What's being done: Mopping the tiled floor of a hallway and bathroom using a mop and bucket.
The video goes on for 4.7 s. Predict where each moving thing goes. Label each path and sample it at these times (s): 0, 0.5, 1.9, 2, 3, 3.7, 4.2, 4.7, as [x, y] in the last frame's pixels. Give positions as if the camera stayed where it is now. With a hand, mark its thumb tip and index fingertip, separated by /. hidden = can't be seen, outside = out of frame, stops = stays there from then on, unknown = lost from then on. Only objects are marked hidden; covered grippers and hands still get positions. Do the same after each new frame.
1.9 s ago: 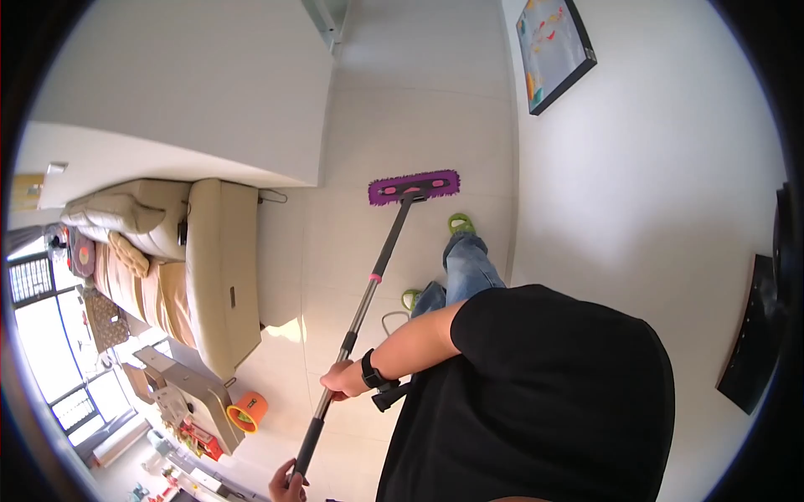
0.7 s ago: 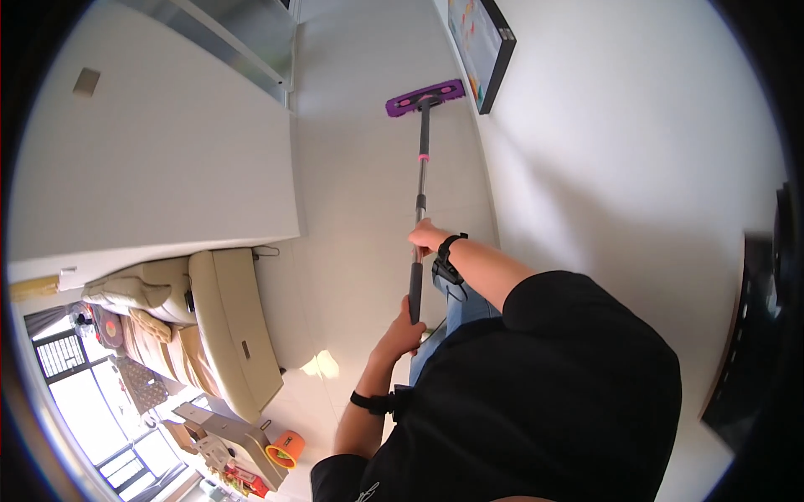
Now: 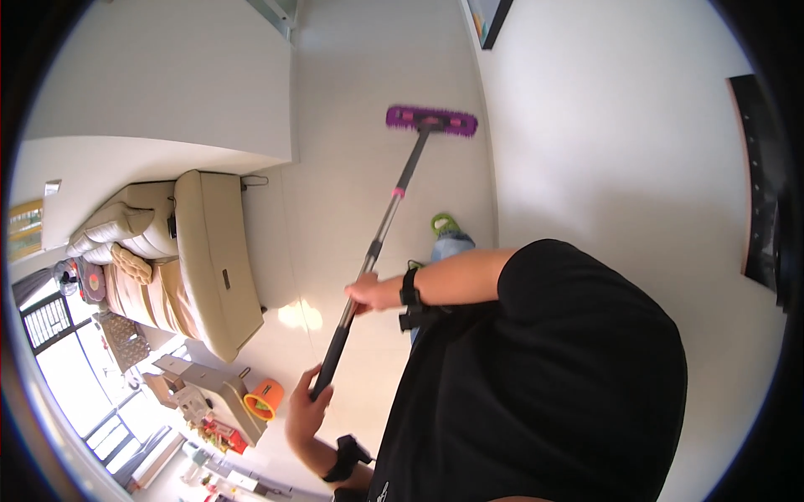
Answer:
purple flat mop with metal handle: [398, 193] [448, 103] [450, 209] [451, 205] [431, 392] [419, 243] [383, 273] [366, 398]
left hand: [332, 389]/[323, 369] [452, 254]/[437, 232] [423, 367]/[425, 364] [431, 361]/[433, 359] [392, 487]/[386, 480] [417, 384]/[412, 383] [405, 411]/[401, 411] outside
right hand: [348, 293]/[353, 294] [435, 163]/[435, 169] [423, 266]/[423, 270] [427, 259]/[428, 263] [403, 401]/[403, 400] [413, 277]/[412, 283] [394, 309]/[392, 317] [356, 442]/[357, 440]

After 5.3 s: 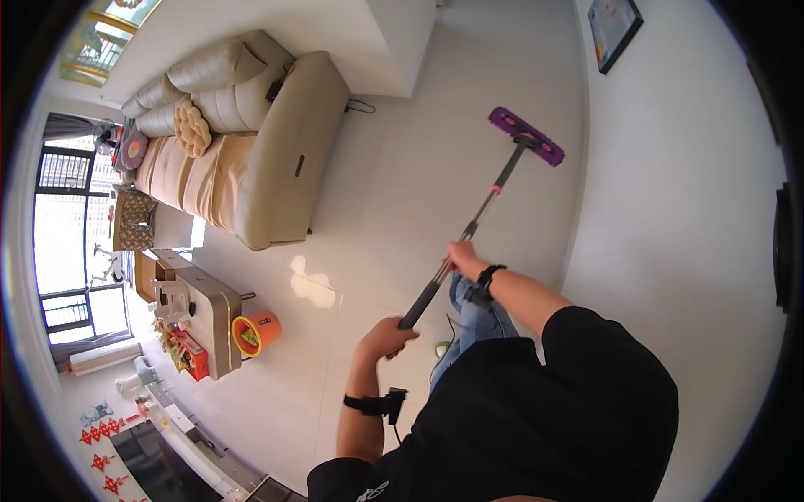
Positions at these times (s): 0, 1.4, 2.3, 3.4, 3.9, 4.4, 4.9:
purple flat mop with metal handle: [496, 191] [345, 300] [336, 272] [433, 237] [414, 371] [408, 347] [549, 262]
left hand: [414, 336]/[404, 338] [337, 449]/[338, 452] [331, 418]/[331, 418] [427, 376]/[427, 375] [330, 486]/[328, 478] [332, 479]/[330, 470] [509, 394]/[506, 388]
right hand: [448, 247]/[447, 252] [348, 370]/[353, 364] [342, 332]/[343, 331] [426, 279]/[429, 281] [361, 432]/[365, 428] [354, 401]/[357, 401] [514, 292]/[512, 301]

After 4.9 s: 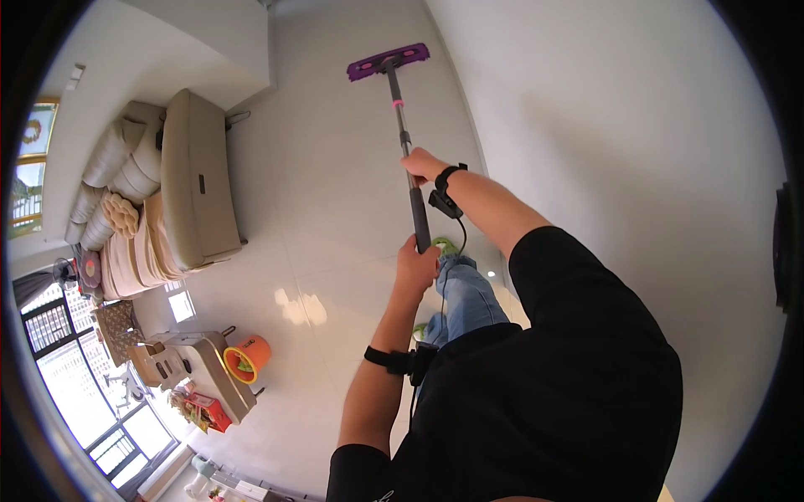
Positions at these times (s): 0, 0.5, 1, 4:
purple flat mop with metal handle: [398, 104] [408, 252] [388, 377] [418, 470]
left hand: [437, 250]/[432, 246] [395, 414]/[388, 398] outside outside
right hand: [404, 163]/[408, 173] [392, 316]/[399, 323] [367, 438]/[371, 443] [443, 471]/[444, 468]

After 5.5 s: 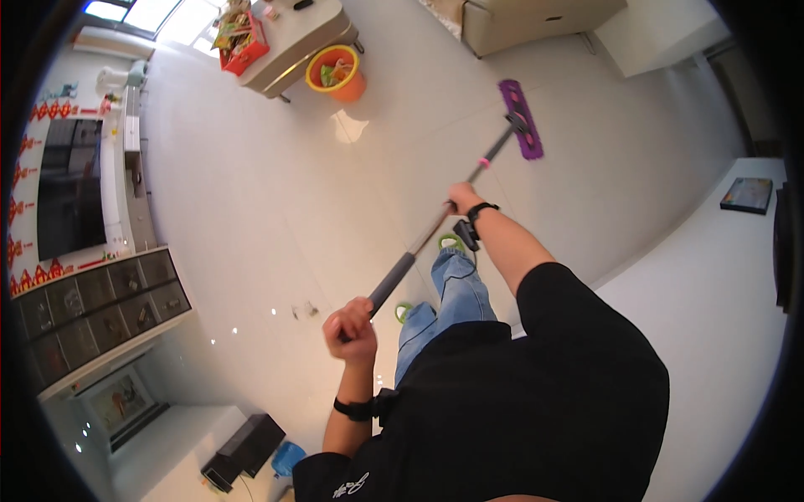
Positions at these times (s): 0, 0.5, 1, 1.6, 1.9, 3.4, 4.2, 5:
purple flat mop with metal handle: [484, 164] [333, 242] [358, 249] [389, 316] [343, 356] [361, 434] [456, 404] [496, 411]
left hand: [332, 327]/[347, 339] [311, 476]/[334, 476] [333, 496]/[338, 481] [294, 455]/[313, 460] outside outside outside outside
right hand: [445, 201]/[443, 200] [326, 317]/[325, 317] [356, 265]/[356, 265] [399, 303]/[402, 301] [350, 341]/[351, 339] [354, 412]/[353, 409] [424, 375]/[430, 373] [479, 374]/[476, 371]

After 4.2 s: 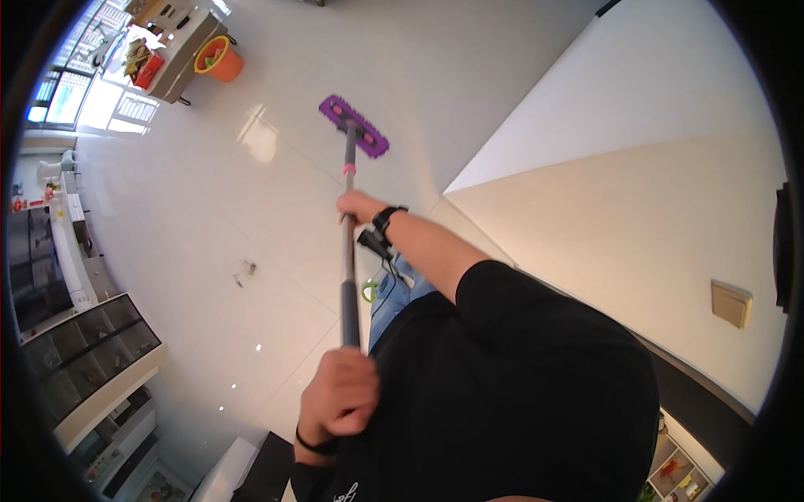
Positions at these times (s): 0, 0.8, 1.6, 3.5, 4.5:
purple flat mop with metal handle: [349, 171] [416, 177] [255, 383] [252, 406] [311, 251]
left hand: [371, 406]/[357, 403] [333, 378]/[352, 389] outside outside [247, 484]/[268, 486]
right hand: [341, 222]/[347, 215] [408, 202]/[405, 205] [285, 341]/[287, 341] [283, 361]/[286, 360] [337, 278]/[338, 280]

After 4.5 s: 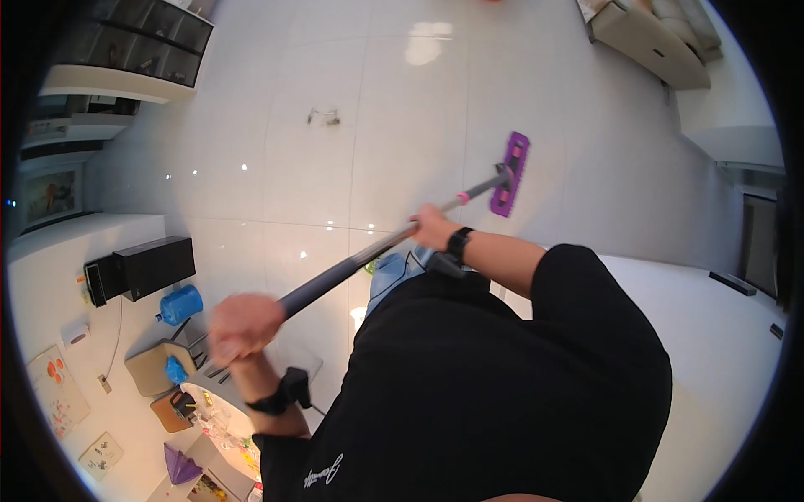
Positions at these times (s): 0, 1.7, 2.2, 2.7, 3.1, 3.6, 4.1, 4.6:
purple flat mop with metal handle: [462, 198] [380, 132] [344, 158] [391, 114] [356, 75] [343, 10] [373, 6] [280, 40]
left hand: [242, 347]/[245, 353] [325, 355]/[327, 363] [327, 402]/[289, 385] [290, 265]/[268, 265] [159, 209]/[165, 222] [210, 42]/[188, 64] [236, 35]/[235, 65] [177, 29]/[179, 75]
right hand: [413, 217]/[410, 219] [374, 190]/[375, 186] [370, 173]/[374, 174] [415, 132]/[418, 136] [371, 126]/[375, 126] [360, 70]/[365, 68] [389, 57]/[391, 57] [312, 97]/[314, 97]

